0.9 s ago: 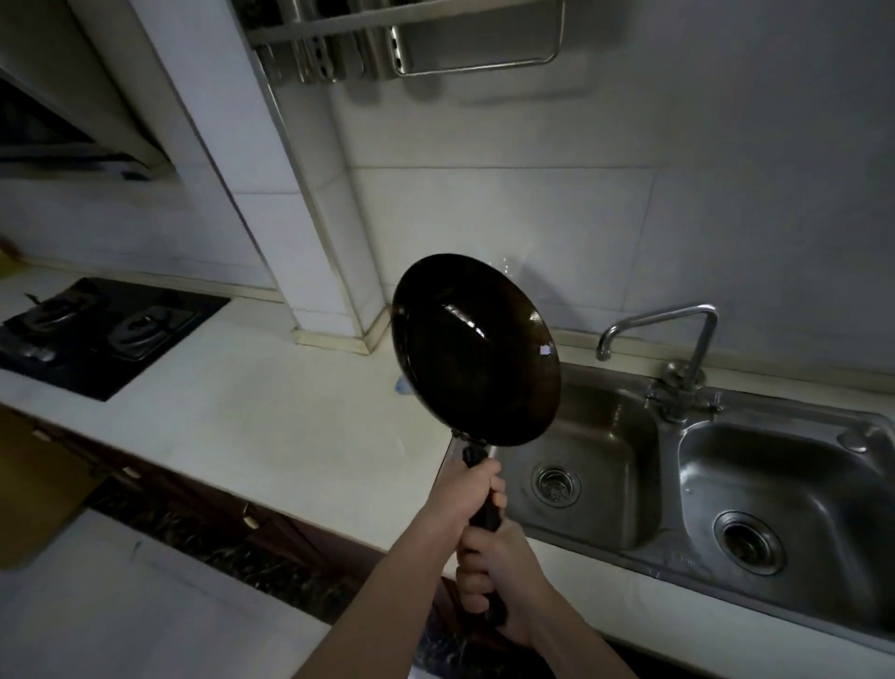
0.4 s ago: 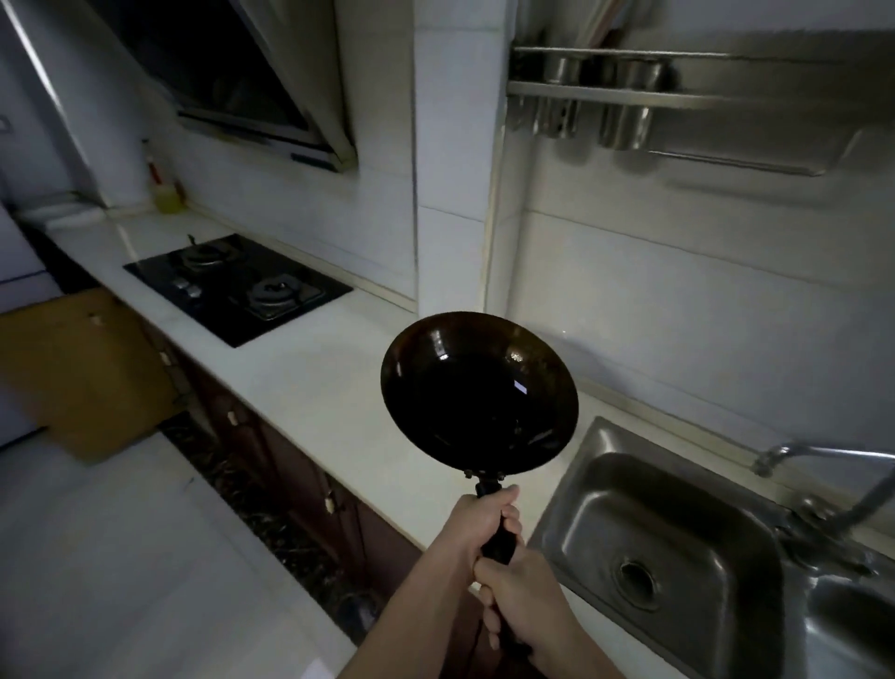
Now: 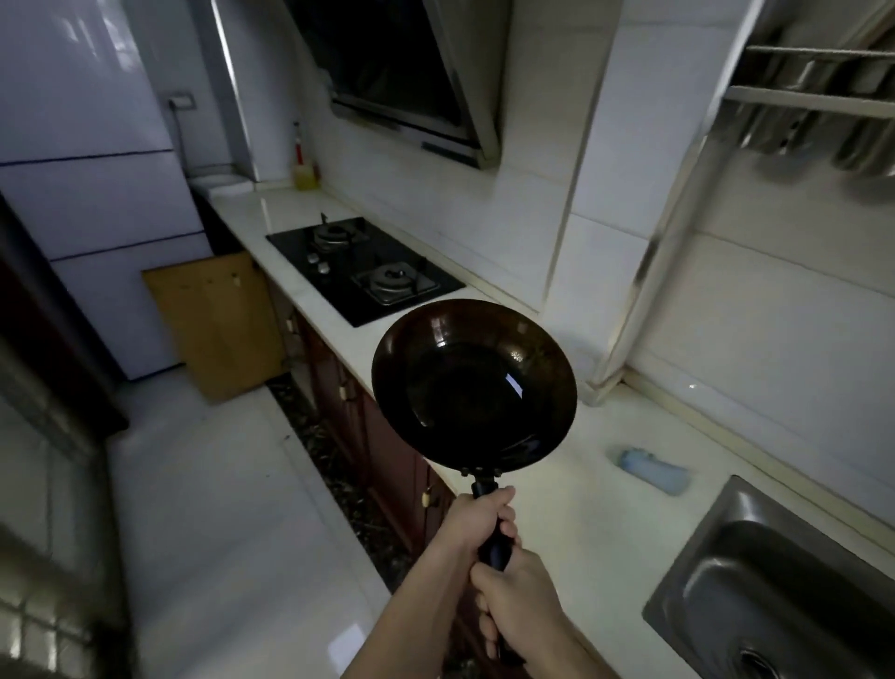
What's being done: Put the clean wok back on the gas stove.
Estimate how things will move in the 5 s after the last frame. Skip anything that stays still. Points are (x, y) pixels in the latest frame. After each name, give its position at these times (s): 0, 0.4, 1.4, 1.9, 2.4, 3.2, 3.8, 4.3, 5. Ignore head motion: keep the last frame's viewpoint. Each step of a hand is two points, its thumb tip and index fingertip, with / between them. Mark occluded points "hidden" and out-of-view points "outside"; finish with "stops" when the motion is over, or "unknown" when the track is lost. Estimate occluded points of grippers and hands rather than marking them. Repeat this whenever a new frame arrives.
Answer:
black wok with handle: (474, 388) (382, 353) (252, 274) (219, 235) (267, 195) (363, 209) (373, 218) stops
left hand: (515, 497)/(500, 506) (425, 443)/(413, 445) (292, 344)/(277, 342) (252, 301)/(238, 299) (285, 253)/(273, 248) (350, 255)/(340, 245) (352, 260)/(343, 251) stops
right hand: (477, 585)/(482, 588) (401, 511)/(403, 515) (264, 378)/(265, 378) (215, 325)/(218, 326) (254, 266)/(257, 271) (311, 251)/(313, 254) (313, 253)/(314, 258) stops

